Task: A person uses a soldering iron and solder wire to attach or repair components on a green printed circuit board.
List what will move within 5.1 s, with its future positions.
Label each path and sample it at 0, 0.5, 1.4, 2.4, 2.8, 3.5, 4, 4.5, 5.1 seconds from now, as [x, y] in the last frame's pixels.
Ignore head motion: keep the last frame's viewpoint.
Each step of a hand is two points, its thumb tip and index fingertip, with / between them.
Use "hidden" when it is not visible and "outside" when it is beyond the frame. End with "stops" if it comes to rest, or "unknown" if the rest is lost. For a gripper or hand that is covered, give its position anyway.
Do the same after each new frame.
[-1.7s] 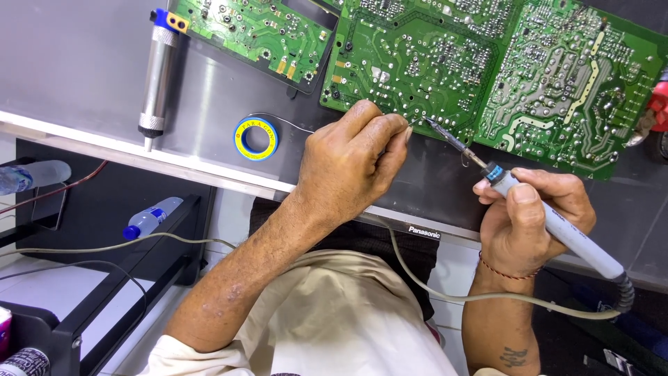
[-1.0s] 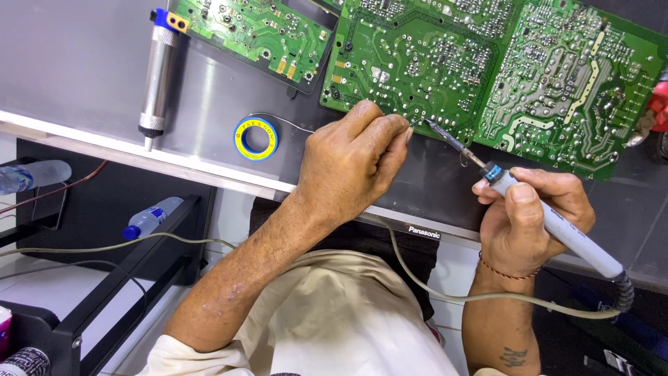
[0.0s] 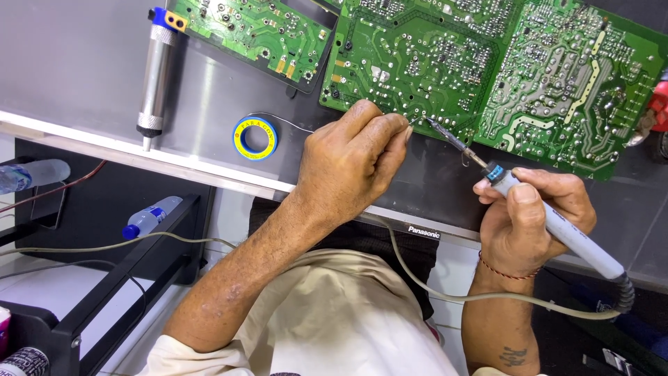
thin silver solder wire: [301, 128] [300, 128] [300, 128] [299, 129] [299, 128] [299, 128] [298, 128] [286, 119] [289, 120]
left hand: [403, 129]/[404, 125] [403, 130]/[402, 125] [403, 130]/[403, 128] [402, 131]/[402, 129] [402, 129]/[402, 127] [401, 129]/[401, 127] [404, 126]/[401, 119] [407, 112]/[399, 115] [405, 116]/[399, 120]

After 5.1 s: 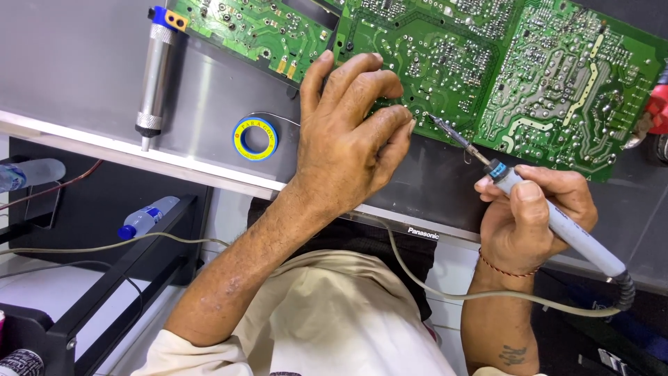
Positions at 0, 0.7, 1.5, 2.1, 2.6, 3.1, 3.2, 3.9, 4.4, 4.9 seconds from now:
grey-handled soldering iron: [508, 181] [507, 179] [506, 179] [560, 174] [603, 146] [548, 134] [549, 136] [539, 141] stops
right hand: [528, 184]/[523, 176] [525, 182]/[521, 174] [524, 182]/[521, 175] [575, 185]/[585, 174] [653, 142]/[625, 144] [584, 122]/[589, 126] [582, 125]/[585, 127] [571, 133]/[567, 132] stops

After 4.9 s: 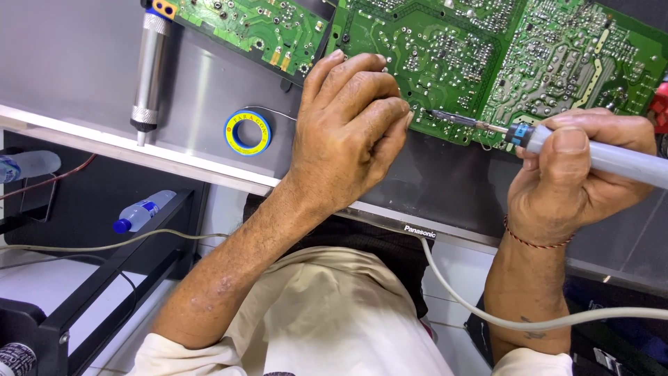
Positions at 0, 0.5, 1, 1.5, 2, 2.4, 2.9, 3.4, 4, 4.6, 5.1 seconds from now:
right hand: [571, 133]/[568, 127] [576, 135]/[577, 134] [569, 136]/[569, 129] [570, 134]/[568, 128] [567, 136]/[568, 133] [566, 137]/[570, 133] [564, 138]/[573, 140] stops

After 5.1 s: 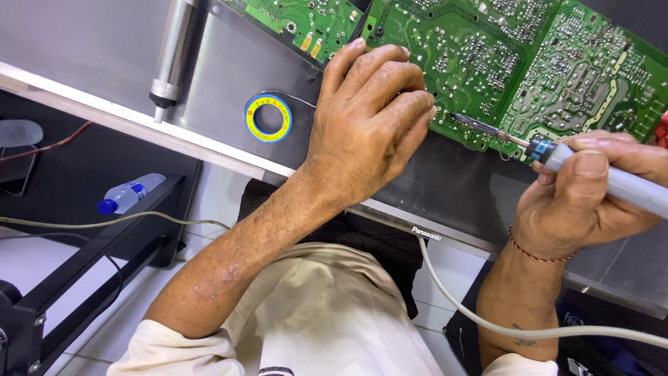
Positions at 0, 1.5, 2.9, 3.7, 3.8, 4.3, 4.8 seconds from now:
right hand: [591, 154]/[594, 157] [597, 145]/[594, 143] [587, 143]/[587, 140] [588, 146]/[585, 141] [588, 145]/[587, 142] [585, 143]/[584, 139] [580, 146]/[583, 145]

